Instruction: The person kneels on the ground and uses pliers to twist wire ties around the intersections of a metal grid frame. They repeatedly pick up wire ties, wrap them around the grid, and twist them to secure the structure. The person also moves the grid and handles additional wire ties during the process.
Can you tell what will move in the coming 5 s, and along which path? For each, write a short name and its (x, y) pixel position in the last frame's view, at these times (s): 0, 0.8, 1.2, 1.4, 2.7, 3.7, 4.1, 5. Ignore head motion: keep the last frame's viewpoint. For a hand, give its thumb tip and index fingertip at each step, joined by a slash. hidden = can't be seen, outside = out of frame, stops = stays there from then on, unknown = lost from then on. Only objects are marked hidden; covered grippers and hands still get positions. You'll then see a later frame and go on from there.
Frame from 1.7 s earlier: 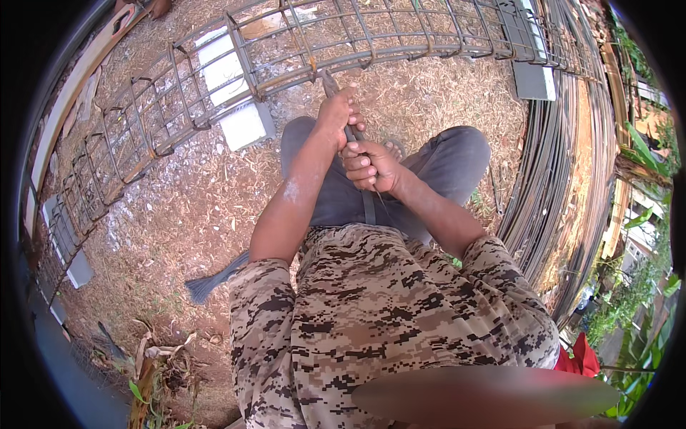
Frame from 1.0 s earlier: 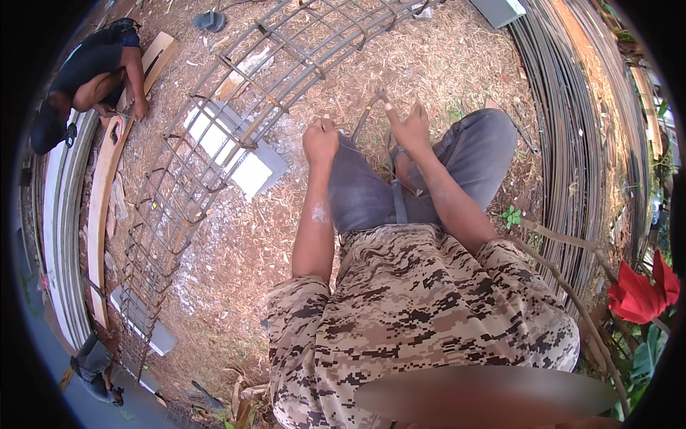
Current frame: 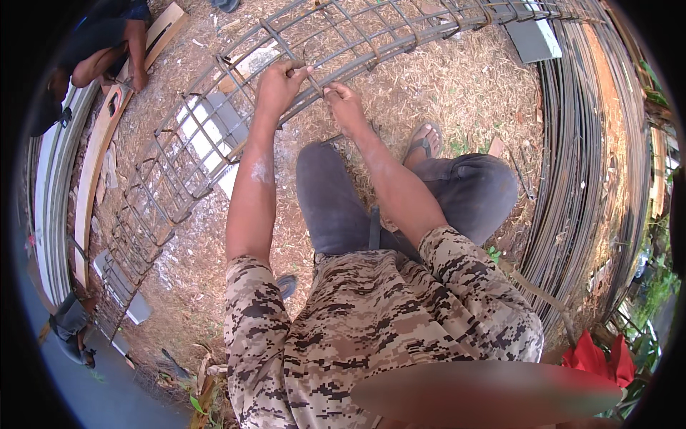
long steel pliers with yellow bands: (341, 137) (341, 137) (341, 137) (341, 137) (341, 137) (341, 137) (341, 137) (355, 137)
thin tie wire: (318, 82) (320, 101) (310, 95) (312, 97) (317, 95) (309, 122) (310, 68) (336, 145)
left hand: (308, 68)/(301, 63) (312, 128)/(319, 116) (307, 107)/(291, 92) (301, 100)/(289, 89) (301, 82)/(301, 84) (328, 85)/(344, 95) (332, 99)/(328, 107) (304, 98)/(336, 101)
right hand: (325, 91)/(320, 86) (321, 91)/(323, 99) (317, 90)/(322, 96) (318, 90)/(320, 96) (330, 101)/(324, 107) (250, 188)/(277, 175) (250, 11)/(265, 14) (348, 127)/(377, 136)

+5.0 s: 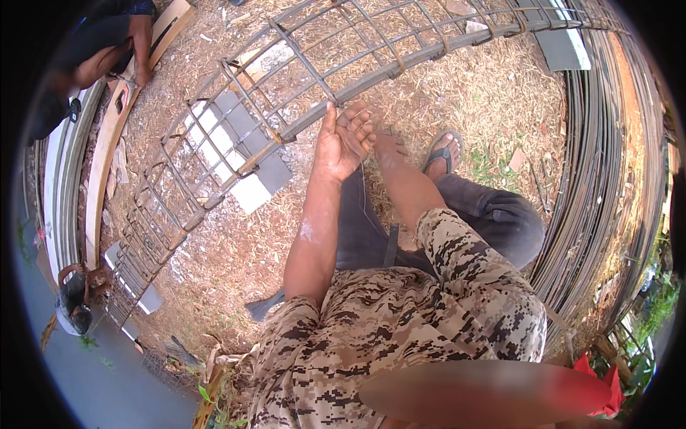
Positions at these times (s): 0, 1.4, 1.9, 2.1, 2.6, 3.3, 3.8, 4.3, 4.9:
long steel pliers with yellow bands: (375, 139) (390, 107) (395, 117) (388, 111) (394, 117) (397, 141) (406, 134) (387, 145) (382, 140)
thin tie wire: (357, 156) (370, 103) (419, 159) (423, 152) (401, 118) hidden hidden hidden hidden
left hand: (323, 104)/(358, 107) (370, 97)/(378, 102) (364, 82)/(383, 83) (363, 73)/(379, 66) (391, 84)/(390, 88) (373, 86)/(390, 96) (371, 76)/(381, 96) (372, 83)/(379, 97) (379, 95)/(385, 114)
right hand: (368, 126)/(397, 137) (390, 106)/(389, 111) (379, 93)/(387, 98) (384, 97)/(386, 79) (429, 130)/(424, 103) (408, 139)/(401, 136) (403, 127)/(403, 135) (392, 130)/(396, 143) (393, 155)/(403, 142)

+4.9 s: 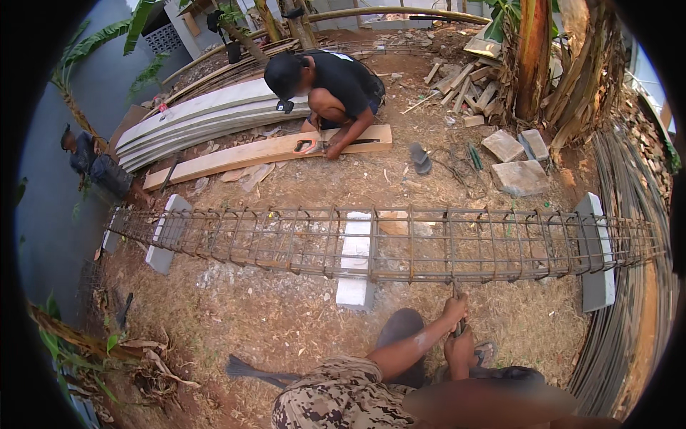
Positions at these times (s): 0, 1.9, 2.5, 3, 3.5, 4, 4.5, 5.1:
long steel pliers with yellow bands: (459, 316) (467, 307) (468, 312) (459, 315) (495, 319) (510, 325) stops
thin tie wire: hidden (471, 325) (470, 352) (446, 361) (479, 316) (493, 294) (485, 276) (486, 279)
left hand: (467, 292)/(464, 306) (475, 289)/(474, 301) (473, 285)/(472, 302) (459, 306)/(454, 312) (465, 300)/(464, 308) (492, 262)/(477, 261) (492, 257)/(485, 244) (494, 278)/(491, 275)
right hand: (453, 334)/(463, 330) (476, 332)/(487, 325) (473, 324)/(465, 336) (451, 337)/(442, 345) (484, 330)/(487, 326) (501, 316)/(497, 312) (487, 283)/(487, 275) (485, 278)/(480, 275)

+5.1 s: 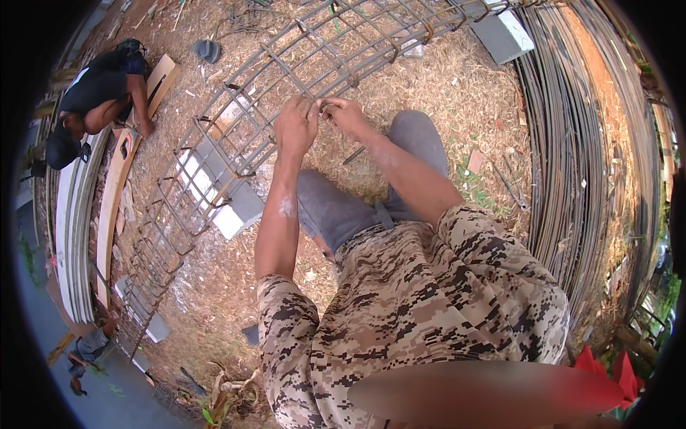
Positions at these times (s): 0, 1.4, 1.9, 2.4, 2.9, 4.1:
long steel pliers with yellow bands: (359, 152) (359, 152) (359, 152) (359, 152) hidden (380, 143)
thin tie wire: (320, 106) (310, 105) (315, 104) (321, 104) (313, 116) (352, 163)
left hand: (318, 104)/(315, 102) (307, 104)/(312, 108) (305, 90)/(310, 87) (318, 106)/(311, 99) (337, 112)/(328, 108) (325, 107)/(344, 113)
right hand: (323, 103)/(319, 103) (316, 108)/(321, 105) (317, 112)/(319, 106) (331, 109)/(330, 111) (283, 151)/(301, 143) (380, 133)/(405, 129)

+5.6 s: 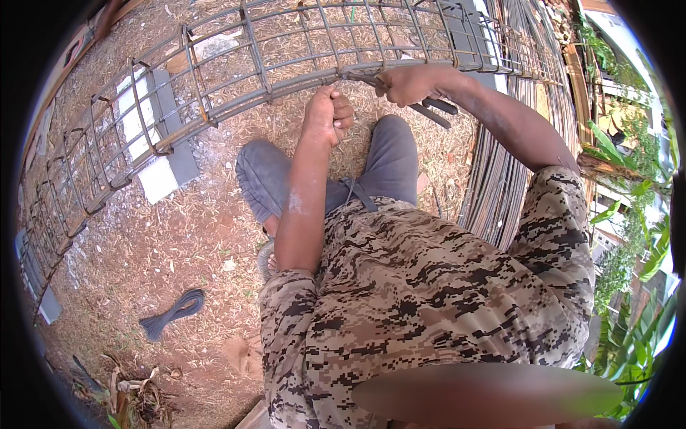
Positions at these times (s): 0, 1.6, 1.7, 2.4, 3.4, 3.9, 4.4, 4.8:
long steel pliers with yellow bands: (397, 92) (383, 69) (377, 63) (388, 61) (382, 104) (380, 108) (383, 107) (356, 129)
thin tie wire: (337, 88) (352, 90) (354, 82) (400, 63) (419, 133) (439, 151) (431, 138) (395, 175)
left hand: (334, 86)/(333, 94) (344, 63)/(365, 72) (340, 62)/(366, 74) (356, 68)/(370, 75) (359, 68)/(371, 83) (357, 71)/(375, 86) (351, 80)/(366, 101) (360, 99)/(348, 119)
right hand: (392, 97)/(384, 94) (410, 47)/(392, 47) (411, 22)/(394, 31) (448, 23)/(441, 35) (401, 124)/(406, 134) (397, 128)/(408, 136) (397, 124)/(394, 147) (403, 142)/(375, 176)

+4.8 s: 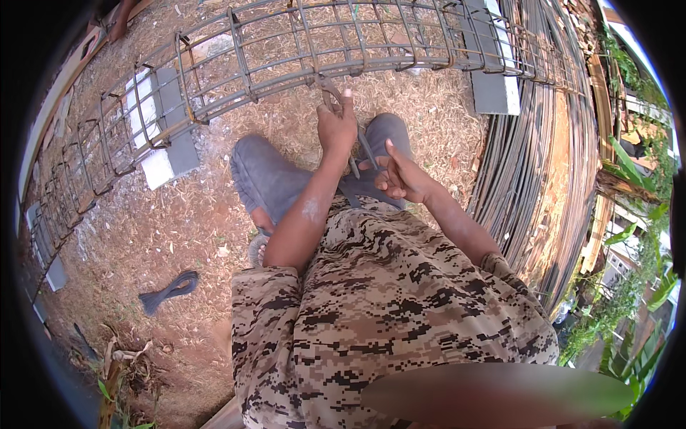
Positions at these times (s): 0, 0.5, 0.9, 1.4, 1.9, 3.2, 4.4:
long steel pliers with yellow bands: (345, 123) (325, 118) (318, 126) (334, 117) (341, 123) (308, 97) (308, 97)
thin tie wire: (381, 172) (358, 184) (366, 159) (365, 158) (359, 142) (363, 115) (345, 64)
left hand: (350, 93)/(340, 114) (339, 99)/(306, 100) (342, 106)/(325, 111) (316, 92)/(334, 93) (324, 97)/(325, 110) (304, 79)/(284, 74) (360, 42)/(341, 24)
right hand: (390, 137)/(363, 171) (362, 167)/(356, 196) (354, 158)/(367, 136) (348, 143)/(343, 131) (354, 141)/(336, 127) (380, 107)/(371, 104) (348, 76)/(341, 65)

